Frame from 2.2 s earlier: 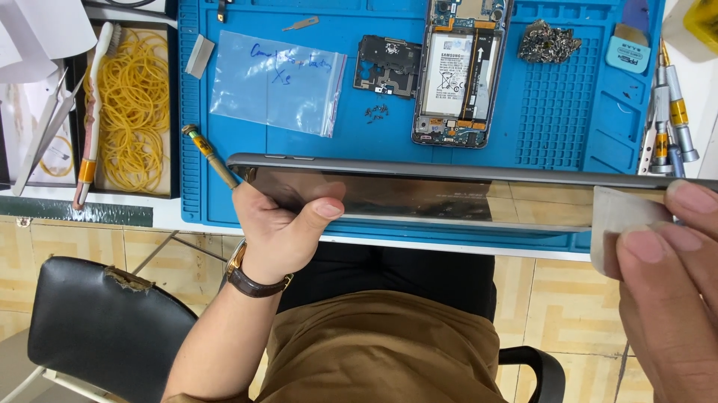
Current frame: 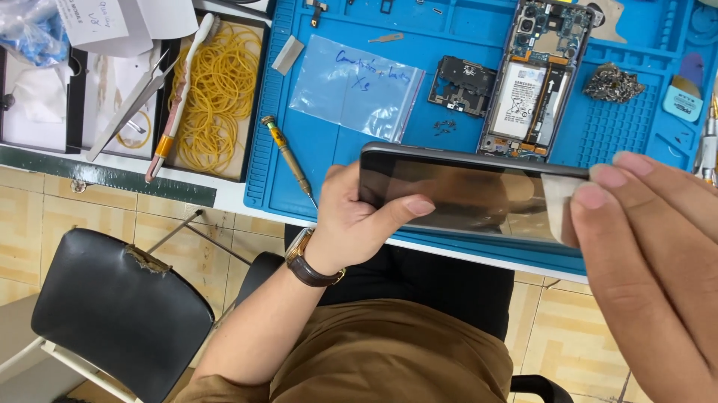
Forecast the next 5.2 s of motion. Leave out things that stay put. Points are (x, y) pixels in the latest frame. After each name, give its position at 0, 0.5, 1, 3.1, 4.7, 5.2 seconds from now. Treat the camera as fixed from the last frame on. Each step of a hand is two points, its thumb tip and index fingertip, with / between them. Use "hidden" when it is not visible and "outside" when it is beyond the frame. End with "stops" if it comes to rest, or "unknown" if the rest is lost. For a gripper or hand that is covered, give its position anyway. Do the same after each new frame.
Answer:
space gray tablet: (485, 199) (485, 199) (479, 195) (426, 292) (398, 359) (422, 313)
thin metal pry card: hidden hidden (561, 188) hidden hidden (523, 357)
left hand: (426, 203)/(410, 195) (428, 207)/(414, 188) (429, 203)/(415, 177) (364, 325)/(369, 309) (305, 366)/(330, 351) (357, 309)/(371, 281)

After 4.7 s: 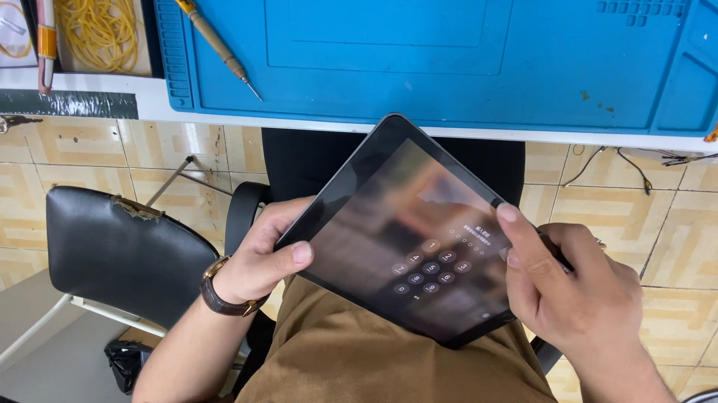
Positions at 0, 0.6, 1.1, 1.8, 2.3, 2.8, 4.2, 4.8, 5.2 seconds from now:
space gray tablet: (415, 237) (438, 182) (442, 198) (434, 181) (430, 179) (441, 178) (445, 230) (441, 222) (440, 218)
thin metal pry card: hidden (557, 222) (672, 124) hidden hidden (513, 116) (499, 201) (465, 159) (475, 190)
left hand: (308, 249)/(339, 239) (361, 186)/(375, 158) (402, 163)/(373, 189) (403, 156)/(409, 166) (402, 156)/(406, 170) (407, 180)/(391, 190) (422, 223)/(402, 236) (423, 218)/(410, 230) (428, 232)/(432, 206)
right hand: (537, 244)/(512, 209) (589, 202)/(588, 208) (672, 142)/(662, 151) (515, 106)/(522, 95) (506, 108)/(512, 96) (491, 131)/(490, 102) (507, 190)/(511, 177) (446, 167)/(453, 158) (453, 195)/(461, 177)

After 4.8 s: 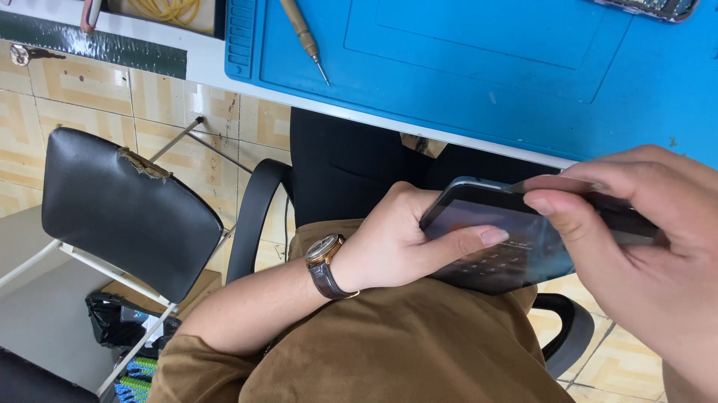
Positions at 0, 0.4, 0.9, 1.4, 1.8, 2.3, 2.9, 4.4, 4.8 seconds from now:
space gray tablet: (510, 246) (509, 242) (502, 242) (503, 250) (618, 319) (715, 170) outside outside outside
thin metal pry card: (552, 185) (559, 221) (533, 208) (522, 210) outside outside outside outside outside
left hand: (492, 239)/(468, 247) (494, 255)/(498, 226) (494, 260)/(506, 227) (493, 267)/(500, 244) (557, 350)/(583, 320) outside outside outside outside
right hand: (530, 190)/(536, 181) (532, 221)/(544, 203) (511, 213)/(522, 200) (504, 214)/(508, 206) outside/(677, 290) outside outside outside outside

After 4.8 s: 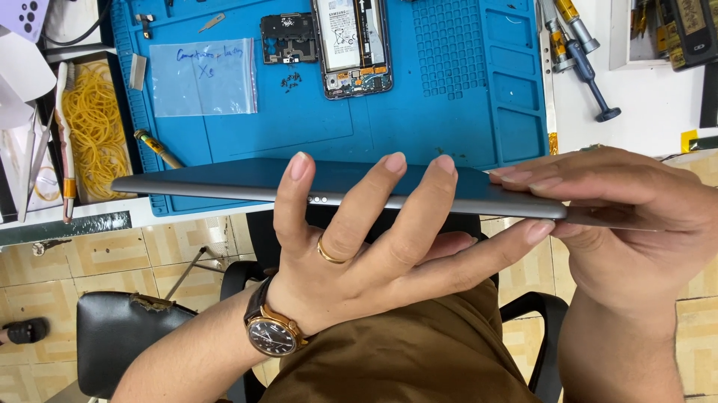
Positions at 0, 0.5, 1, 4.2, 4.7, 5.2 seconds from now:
space gray tablet: (342, 186) (343, 188) (348, 182) (296, 170) (323, 193) (321, 189)
thin metal pry card: (608, 219) (607, 226) (609, 211) hidden (545, 236) (514, 266)
left hand: (510, 247)/(535, 223) (477, 243)/(535, 224) (457, 234)/(519, 211) (374, 198)/(411, 191) (397, 245)/(416, 235) (396, 260)/(424, 244)
right hand: (554, 221)/(541, 188) (555, 229)/(543, 193) (562, 210)/(546, 175) unknown

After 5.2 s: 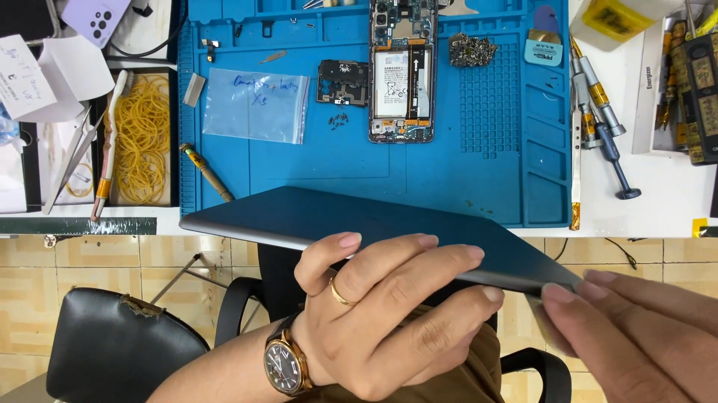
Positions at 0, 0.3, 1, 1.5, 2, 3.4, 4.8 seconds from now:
space gray tablet: (376, 226) (376, 225) (387, 226) (379, 233) (374, 235) (387, 230) (378, 259)
thin metal pry card: (550, 325) (540, 325) (596, 342) (576, 347) (582, 346) hidden hidden
left hand: (469, 312)/(488, 298) (468, 311)/(493, 301) (539, 310)/(534, 301) (534, 299)/(547, 308) (540, 303)/(552, 308) (523, 302)/(522, 265) (549, 324)/(532, 275)
right hand: (533, 371)/(545, 294) (533, 345)/(539, 295) (601, 329)/(573, 323) (595, 360)/(569, 307) (623, 371)/(579, 322) unknown

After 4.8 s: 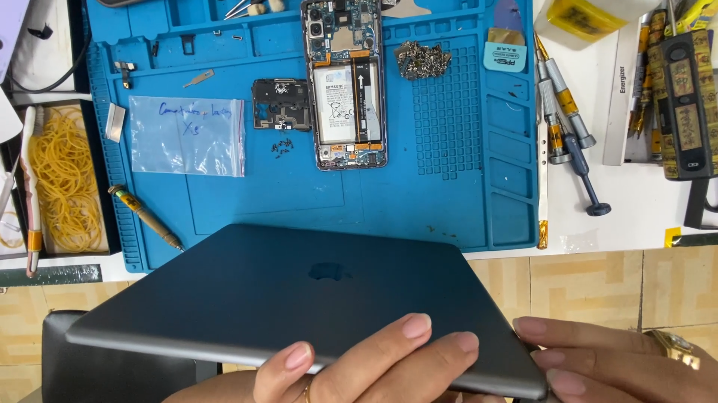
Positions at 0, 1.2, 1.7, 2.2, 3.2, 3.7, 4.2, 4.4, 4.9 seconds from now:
space gray tablet: (325, 296) (318, 286) (317, 291) (321, 291) (318, 287) (319, 284) (310, 295) (311, 285) (309, 269)
thin metal pry card: hidden (542, 382) (541, 384) hidden hidden hidden hidden (542, 366) (559, 362)
left hand: (479, 399)/(467, 335) (464, 389)/(474, 379) (448, 377)/(460, 326) (443, 382)/(459, 327) (448, 384)/(464, 321) (467, 362)/(467, 334) unknown
right hand: (569, 390)/(527, 348) outside/(537, 349) (565, 377)/(522, 342) (564, 382)/(522, 334) (580, 386)/(527, 323) unknown

